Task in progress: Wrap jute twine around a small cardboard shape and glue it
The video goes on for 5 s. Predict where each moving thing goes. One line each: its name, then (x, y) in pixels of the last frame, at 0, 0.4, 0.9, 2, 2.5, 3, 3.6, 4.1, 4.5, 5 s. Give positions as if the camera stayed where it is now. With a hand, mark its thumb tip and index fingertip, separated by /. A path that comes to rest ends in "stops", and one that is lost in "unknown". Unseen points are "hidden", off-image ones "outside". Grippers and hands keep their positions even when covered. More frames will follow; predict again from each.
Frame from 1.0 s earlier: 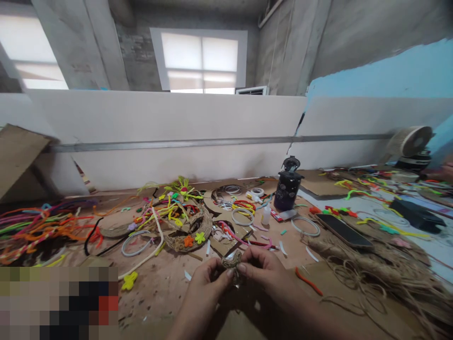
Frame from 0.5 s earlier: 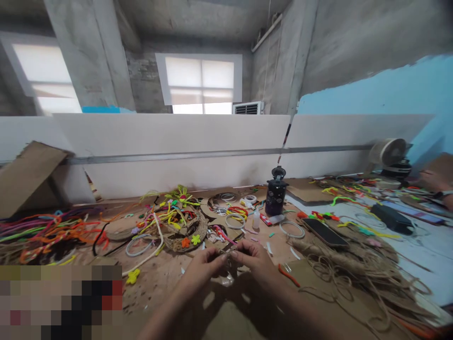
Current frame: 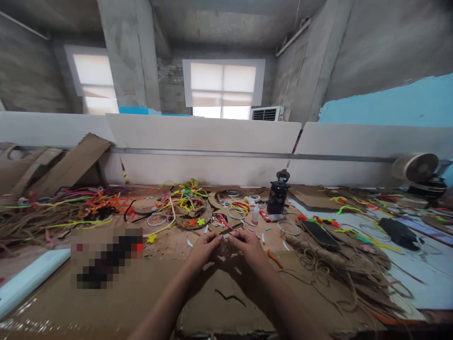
right hand: (226, 238)/(228, 242) (227, 237)/(229, 243) (225, 242)/(227, 249) (221, 245)/(222, 246) (222, 247)/(224, 248) (223, 246)/(227, 251) (226, 238)/(228, 244) (227, 238)/(228, 242) (225, 238)/(226, 244) (224, 241)/(227, 247)

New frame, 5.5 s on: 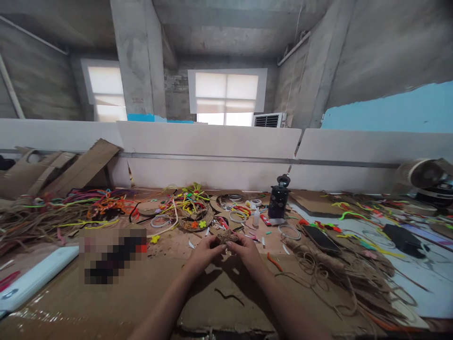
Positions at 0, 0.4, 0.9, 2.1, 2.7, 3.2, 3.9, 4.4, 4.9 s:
left hand: (229, 245)/(225, 247) (225, 239)/(220, 244) (227, 241)/(221, 244) (227, 241)/(222, 245) (228, 240)/(221, 246) (229, 245)/(223, 247) (227, 243)/(223, 242) (224, 240)/(216, 239) (227, 242)/(220, 239)

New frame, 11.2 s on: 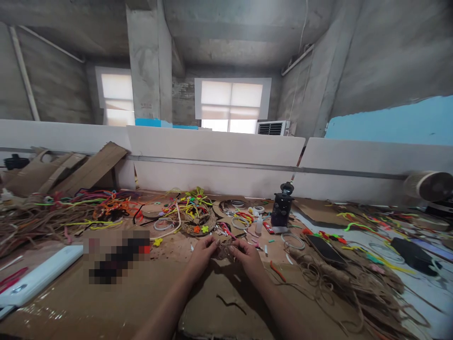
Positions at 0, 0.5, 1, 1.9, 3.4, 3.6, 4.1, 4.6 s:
small twine-wrapped cardboard shape: (224, 248) (225, 246) (225, 243) (227, 245) (224, 242) (223, 242) (224, 242) (214, 239)
left hand: (224, 239)/(218, 249) (223, 239)/(218, 248) (227, 245)/(222, 248) (229, 250)/(224, 249) (229, 246)/(222, 248) (228, 246)/(221, 248) (224, 239)/(220, 245) (221, 237)/(215, 238)
right hand: (229, 246)/(230, 251) (229, 246)/(230, 250) (227, 246)/(229, 250) (228, 248)/(230, 247) (227, 249)/(229, 251) (227, 247)/(228, 249) (229, 244)/(230, 249) (242, 232)/(241, 235)

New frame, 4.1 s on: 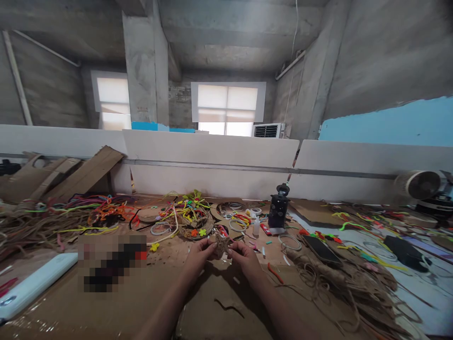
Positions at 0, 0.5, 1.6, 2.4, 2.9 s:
small twine-wrapped cardboard shape: (222, 246) (212, 243) (207, 242) (213, 251) (215, 241)
left hand: (221, 242)/(218, 249) (218, 240)/(212, 242) (216, 243)/(212, 244) (224, 256)/(218, 255) (219, 241)/(216, 239)
right hand: (227, 247)/(228, 253) (239, 235)/(238, 238) (303, 259)/(294, 253) outside/(323, 327) (288, 281)/(276, 260)

